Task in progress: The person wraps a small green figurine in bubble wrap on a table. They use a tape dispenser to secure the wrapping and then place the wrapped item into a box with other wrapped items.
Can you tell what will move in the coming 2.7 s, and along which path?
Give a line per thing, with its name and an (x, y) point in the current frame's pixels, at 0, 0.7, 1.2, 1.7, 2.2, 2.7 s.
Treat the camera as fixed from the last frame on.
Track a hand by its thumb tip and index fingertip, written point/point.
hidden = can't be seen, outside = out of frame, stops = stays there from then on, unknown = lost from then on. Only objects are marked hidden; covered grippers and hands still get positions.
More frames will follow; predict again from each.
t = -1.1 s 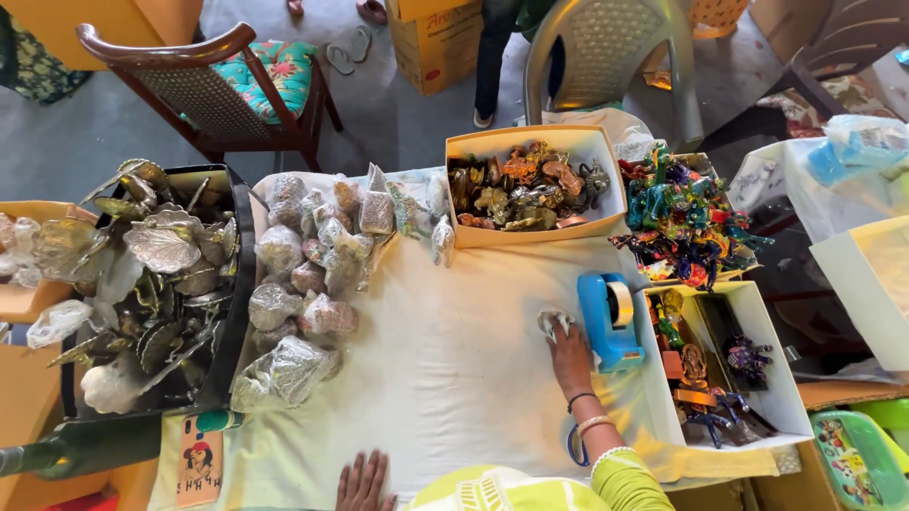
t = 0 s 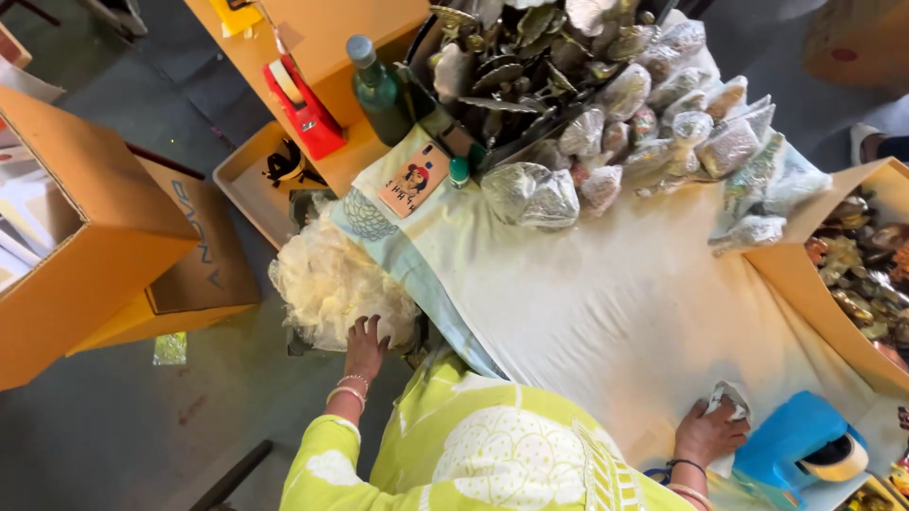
off-white wiping rag: (727, 420) (750, 476) stops
piece of white bubble wrap: hidden (367, 324) (456, 334) (584, 337) (677, 384) (699, 418)
left hand: (389, 337)/(378, 313) (360, 336)/(347, 322) (439, 338)/(450, 314) (546, 301)/(553, 304) (653, 344)/(653, 357) (698, 386)/(699, 370)
right hand: (701, 399)/(725, 402) (639, 368)/(649, 357) (503, 331)/(500, 304) (627, 353)/(636, 350) (663, 415)/(703, 394) (720, 444)/(738, 421)

